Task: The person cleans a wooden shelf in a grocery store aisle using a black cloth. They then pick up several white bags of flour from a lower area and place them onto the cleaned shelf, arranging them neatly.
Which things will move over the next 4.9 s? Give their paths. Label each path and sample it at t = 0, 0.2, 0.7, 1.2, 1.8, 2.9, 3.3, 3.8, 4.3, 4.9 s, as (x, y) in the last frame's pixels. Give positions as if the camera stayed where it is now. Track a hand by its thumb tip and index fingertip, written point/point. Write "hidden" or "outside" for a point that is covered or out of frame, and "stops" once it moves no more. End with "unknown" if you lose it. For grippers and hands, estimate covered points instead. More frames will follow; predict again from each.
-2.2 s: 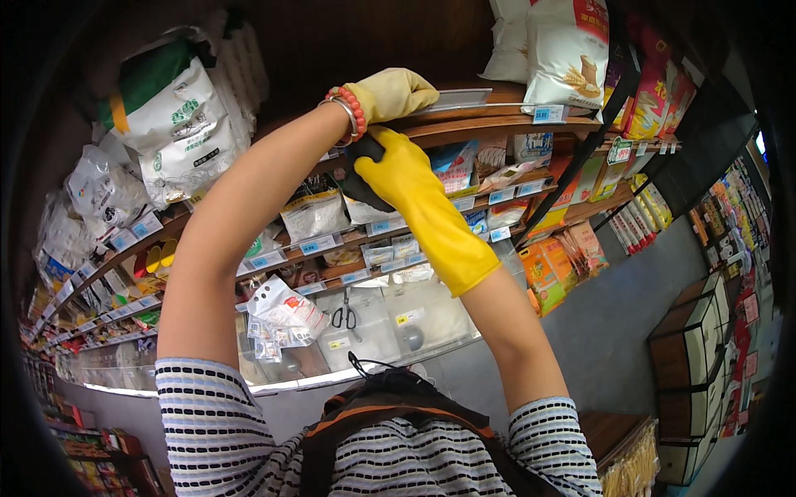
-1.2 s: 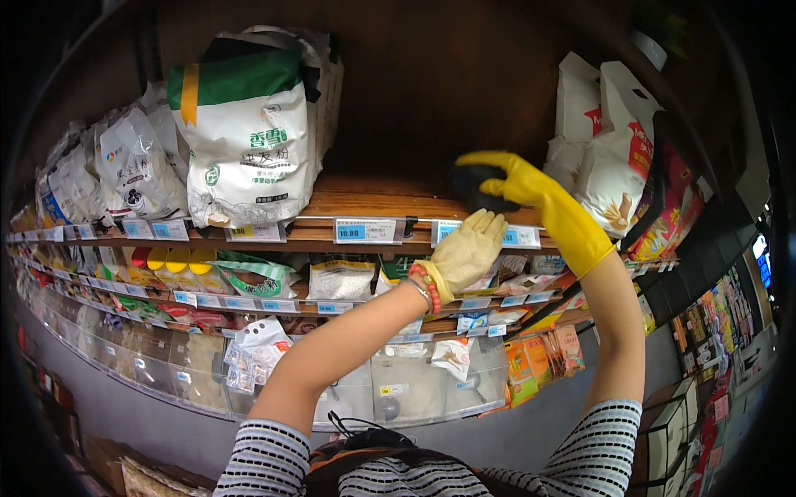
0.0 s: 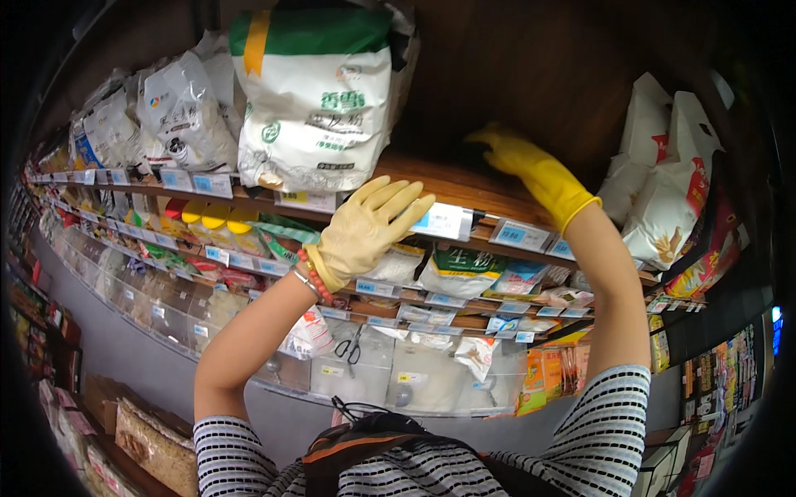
black cleaning cloth: (470, 149) (456, 169) (403, 172) (444, 126) (503, 158) (517, 196) (492, 198) (457, 167) (519, 97) (615, 419)
clear price tag holder marked 10.80: (438, 221) (434, 201) (431, 211) (435, 218) stops
left hand: (404, 226)/(428, 197) (404, 201)/(411, 186) (406, 217)/(410, 200) (420, 221)/(436, 191) (420, 228)/(431, 192) (420, 222)/(432, 189) (419, 220)/(430, 189) (427, 221)/(429, 189) (422, 220)/(432, 191) (406, 197)/(421, 181)
right hand: (489, 153)/(469, 138) (473, 174)/(445, 159) (404, 196)/(381, 178) (461, 127)/(456, 107) (504, 151)/(512, 134) (512, 188)/(496, 174) (491, 214)/(477, 172) (442, 172)/(430, 149) (514, 103)/(514, 91) (621, 408)/(625, 405)

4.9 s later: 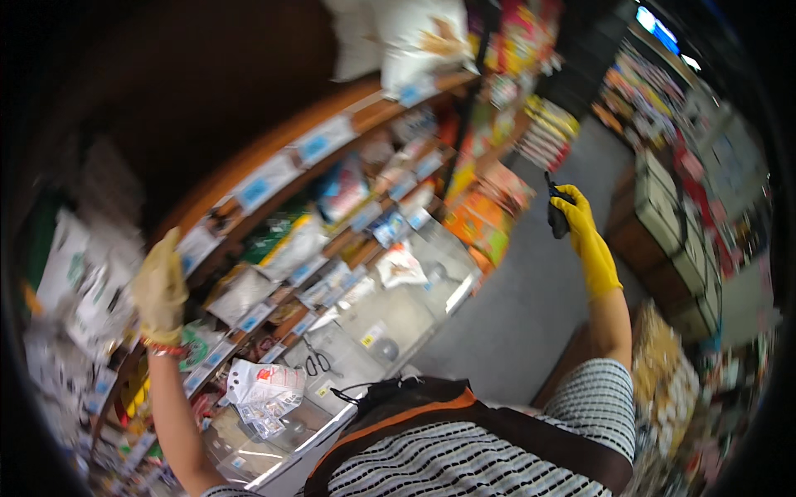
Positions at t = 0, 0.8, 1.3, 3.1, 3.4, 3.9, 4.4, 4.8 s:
black cleaning cloth: (557, 211) (583, 308) (587, 308) (275, 93) (288, 103) (296, 96) (324, 79) (257, 141)
left hand: (175, 255)/(173, 233) (153, 256)/(149, 231) (160, 266)/(151, 234) (189, 253)/(179, 230) (188, 257)/(178, 234) (190, 269)/(177, 239) (201, 262)/(181, 232) (187, 268)/(172, 239)
right hand: (553, 198)/(555, 193) (605, 300)/(610, 296) (607, 291)/(610, 292) (277, 43)/(286, 44) (304, 82)/(300, 52) (296, 96)/(293, 90) (324, 70)/(323, 67) (261, 142)/(243, 140)

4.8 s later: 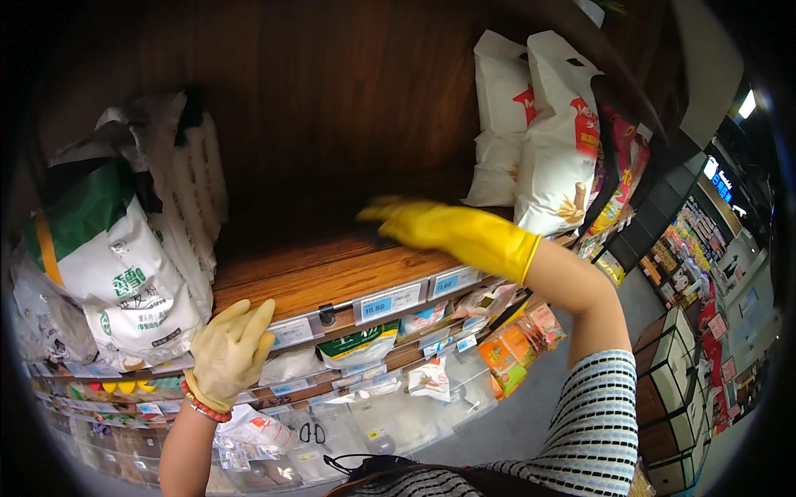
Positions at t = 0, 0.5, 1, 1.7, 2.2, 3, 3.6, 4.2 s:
black cleaning cloth: (377, 226) (345, 202) (407, 197) (470, 227) (377, 247) (383, 203) (555, 243) (545, 279)
clear price tag holder marked 11.80: (453, 281) (453, 281) (453, 281) (453, 281) (453, 281) (453, 281) (453, 281) (485, 282)
left hand: (270, 333)/(269, 301) (283, 333)/(282, 302) (290, 325)/(293, 301) (268, 326)/(276, 305) (275, 326)/(276, 304) (257, 323)/(268, 300) (415, 314)/(448, 271) (430, 300)/(450, 255)
right hand: (382, 231)/(362, 217) (341, 191)/(347, 182) (416, 181)/(404, 169) (472, 231)/(472, 222) (359, 247)/(368, 219) (391, 219)/(375, 166) (556, 247)/(562, 228) (552, 275)/(558, 251)

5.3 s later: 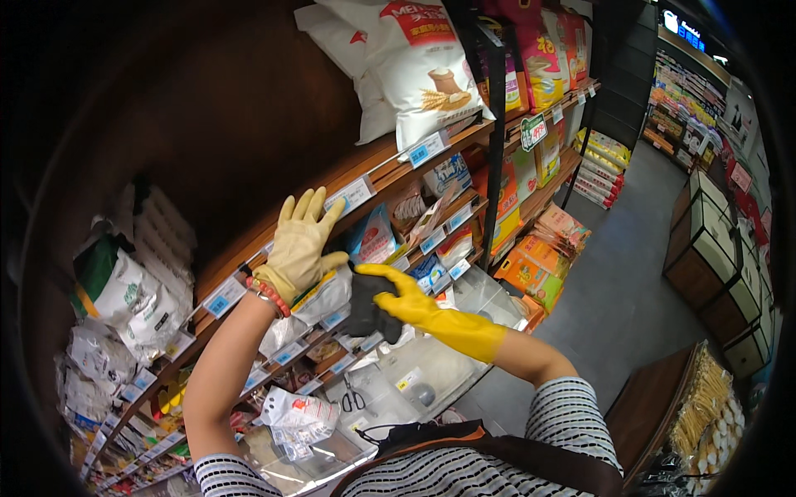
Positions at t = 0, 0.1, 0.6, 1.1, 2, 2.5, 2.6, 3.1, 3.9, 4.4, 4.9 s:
black cleaning cloth: (371, 306) (412, 288) (482, 131) (471, 154) (453, 158) (400, 246) (406, 270) (476, 313) (471, 295) stops
left hand: (342, 258)/(339, 201) (360, 246)/(362, 189) (417, 173)/(427, 144) (415, 137)/(413, 134) (422, 144)/(421, 141) (416, 167)/(417, 155) (434, 195)/(435, 180) (362, 432)/(364, 424) (381, 469)/(382, 468) (380, 492)/(381, 493) (377, 452)/(379, 451)
right hand: (381, 299)/(364, 270) (418, 278)/(406, 251) (483, 139)/(481, 117) (453, 160)/(453, 135) (457, 156)/(457, 131) (392, 236)/(389, 211) (408, 263)/(401, 241) (481, 309)/(469, 299) (461, 365)/(453, 354) (447, 340)/(447, 319) (444, 321)/(448, 319)

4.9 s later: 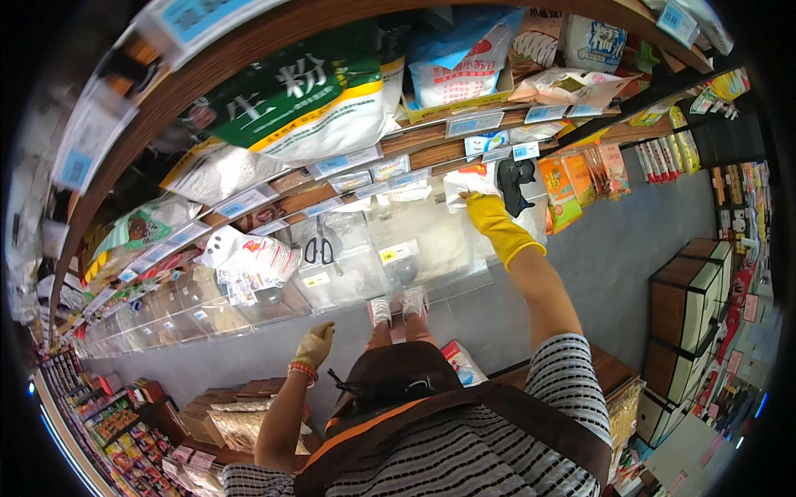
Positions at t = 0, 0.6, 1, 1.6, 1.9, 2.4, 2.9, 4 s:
white flour bag with red logo: (470, 185) (500, 289) (432, 293) (278, 480) outside hidden hidden hidden
left hand: (330, 328)/(332, 324) (415, 298)/(426, 300) (394, 306)/(437, 242) (314, 395)/(337, 306) (263, 437)/(269, 328) unknown
right hand: (469, 194)/(471, 192) (544, 249)/(536, 242) (568, 295)/(559, 265) (497, 301)/(486, 154) unknown

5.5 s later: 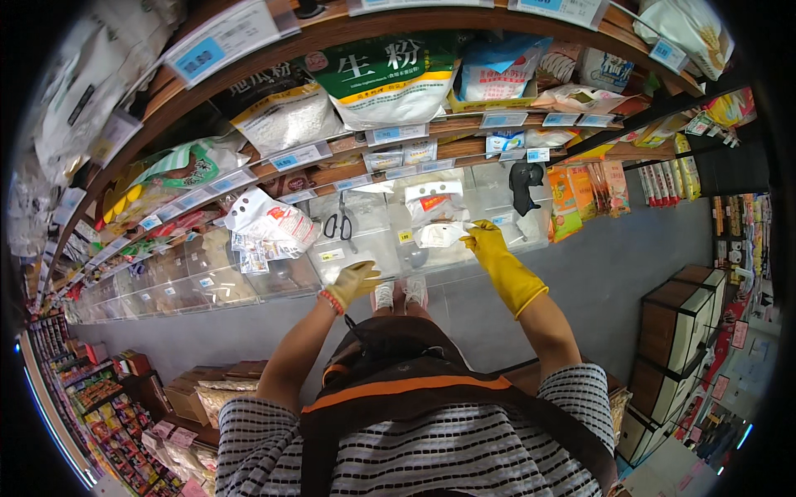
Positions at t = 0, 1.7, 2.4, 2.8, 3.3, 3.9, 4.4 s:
white flour bag with red logo: (438, 216) hidden outside hidden hidden hidden hidden
white flour bag with red logo: (374, 188) hidden hidden hidden (389, 192) (420, 211) (439, 234)
left hand: (369, 264)/(374, 263) (166, 190)/(102, 137) (324, 378)/(317, 369) (307, 323)/(292, 310) (337, 377)/(320, 366) (333, 309)/(323, 295) (425, 252)/(443, 239)

